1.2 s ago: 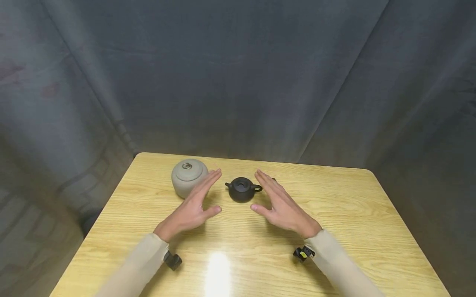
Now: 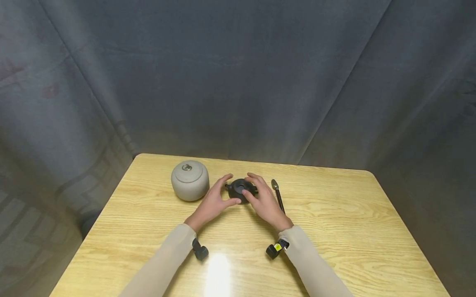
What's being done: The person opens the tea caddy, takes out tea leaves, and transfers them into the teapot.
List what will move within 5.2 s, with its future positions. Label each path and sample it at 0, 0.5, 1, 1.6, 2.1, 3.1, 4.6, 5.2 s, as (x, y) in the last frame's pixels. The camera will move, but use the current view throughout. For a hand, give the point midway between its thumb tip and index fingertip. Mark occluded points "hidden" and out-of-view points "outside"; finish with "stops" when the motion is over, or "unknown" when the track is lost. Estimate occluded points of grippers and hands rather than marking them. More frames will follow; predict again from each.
small black teapot lid: (241, 185) (241, 185) (240, 185) (241, 185) (242, 185) (255, 205) (259, 215) (259, 215)
right hand: (246, 186) (244, 186) (243, 186) (243, 186) (246, 186) (257, 207) (261, 217) (261, 217)

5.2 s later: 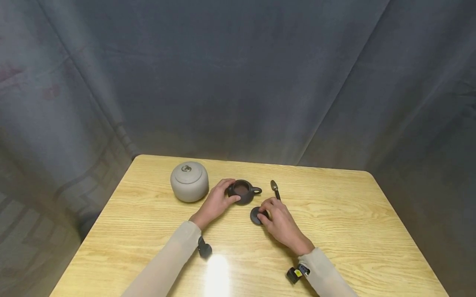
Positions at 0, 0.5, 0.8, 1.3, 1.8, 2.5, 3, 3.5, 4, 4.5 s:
left hand: (240, 189) (238, 191) (235, 192) (210, 182) (189, 173) (187, 168) stops
right hand: (261, 218) (260, 217) (254, 216) (234, 210) (213, 196) (195, 178) stops

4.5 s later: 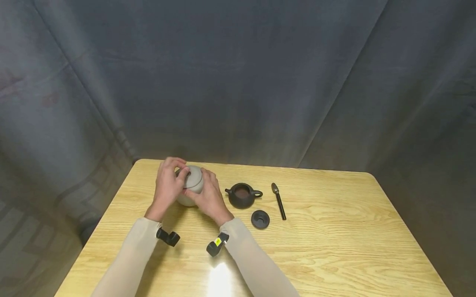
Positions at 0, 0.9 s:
gray ceramic tea caddy lid: (190, 176) (183, 156)
left hand: (187, 170) (175, 146)

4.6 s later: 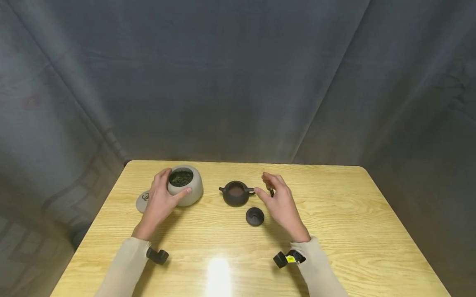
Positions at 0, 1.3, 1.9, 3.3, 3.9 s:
dark long-handled tea scoop: (271, 193) (273, 198) (272, 198) (270, 174) (249, 170)
right hand: (261, 182) (278, 213) (282, 212) (285, 181) (263, 176)

